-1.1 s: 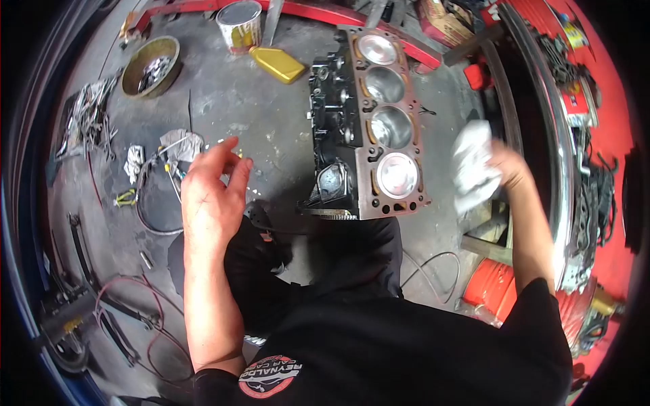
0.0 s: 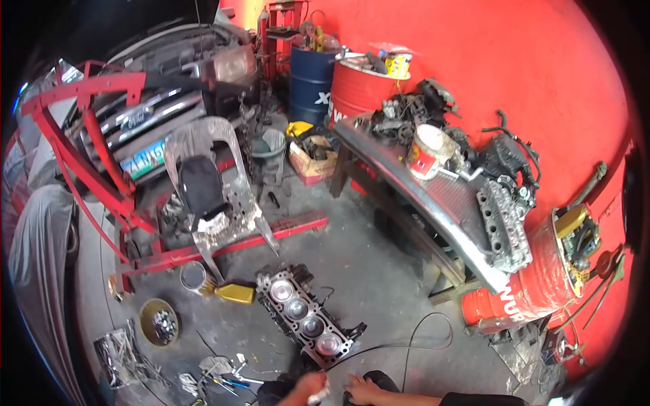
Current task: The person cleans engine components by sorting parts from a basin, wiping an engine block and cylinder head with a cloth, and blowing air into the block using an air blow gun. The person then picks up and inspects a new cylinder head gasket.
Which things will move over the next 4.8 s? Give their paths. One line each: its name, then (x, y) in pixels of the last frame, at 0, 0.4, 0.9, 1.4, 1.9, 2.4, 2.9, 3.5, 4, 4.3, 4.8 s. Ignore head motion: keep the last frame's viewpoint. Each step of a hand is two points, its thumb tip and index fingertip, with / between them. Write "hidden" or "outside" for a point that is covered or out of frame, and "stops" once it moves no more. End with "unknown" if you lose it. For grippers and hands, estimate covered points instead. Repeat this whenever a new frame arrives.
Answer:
white cloth rag: (319, 394) (411, 342) (478, 252) (426, 172) (420, 115) (414, 81) (409, 59) (409, 65) (450, 132) (441, 104) (408, 65)
new head gasket in red packaging: (392, 50) (392, 50) (392, 50) (392, 50) (392, 50) (393, 51) (392, 58) (395, 63) (386, 43) (382, 35) (331, 15)
bare dark metal head gasket: hidden hidden hidden hidden (419, 56) (419, 56) (419, 56) (419, 46) (420, 36) (420, 38) (412, 35)
long white label strip: hidden hidden (399, 47) (399, 47) (399, 47) (399, 47) (400, 51) (416, 59) (472, 132) (450, 91) (393, 36)
left hand: (330, 382)/(325, 382) (418, 330)/(409, 335) (474, 228)/(466, 224) (403, 158)/(398, 157) (403, 107)/(402, 114) (383, 38)/(377, 33) (383, 46)/(381, 48) (386, 51)/(388, 52) (376, 39)/(374, 42) (381, 34)/(372, 37) (359, 20)/(339, 27)
right hand: (350, 399)/(346, 386) (401, 339)/(388, 350) (466, 225)/(454, 231) (424, 160)/(417, 164) (448, 153)/(448, 159) (447, 167)/(439, 172) (408, 51)/(406, 58) (407, 57)/(405, 61) (453, 125)/(453, 130) (438, 94)/(438, 97) (392, 50)/(392, 53)

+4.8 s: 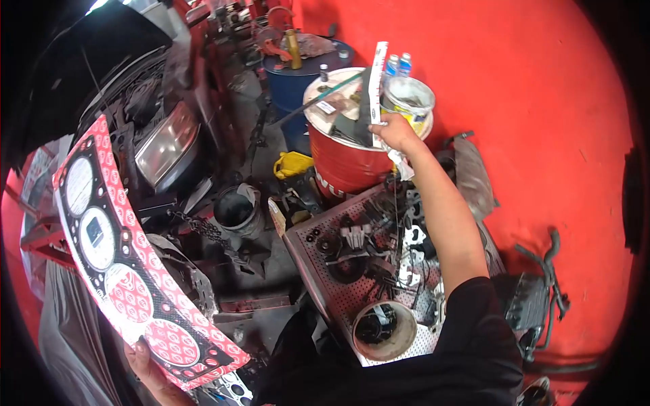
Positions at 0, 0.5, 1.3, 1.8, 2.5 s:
white cloth rag: (401, 164) (364, 132) (336, 365) (331, 392) outside
new head gasket in red packaging: (120, 272) (138, 206) (263, 322) (275, 342) outside
bare dark metal head gasket: (227, 388) (192, 271) outside outside outside
long white label strip: (377, 86) (350, 97) hidden hidden hidden
left hand: (138, 345)/(136, 318) (136, 253)/(138, 242) (236, 381)/(240, 378) outside outside
right hand: (370, 129)/(374, 127) (347, 110)/(359, 111) (291, 339)/(277, 325) (297, 370)/(289, 355) outside

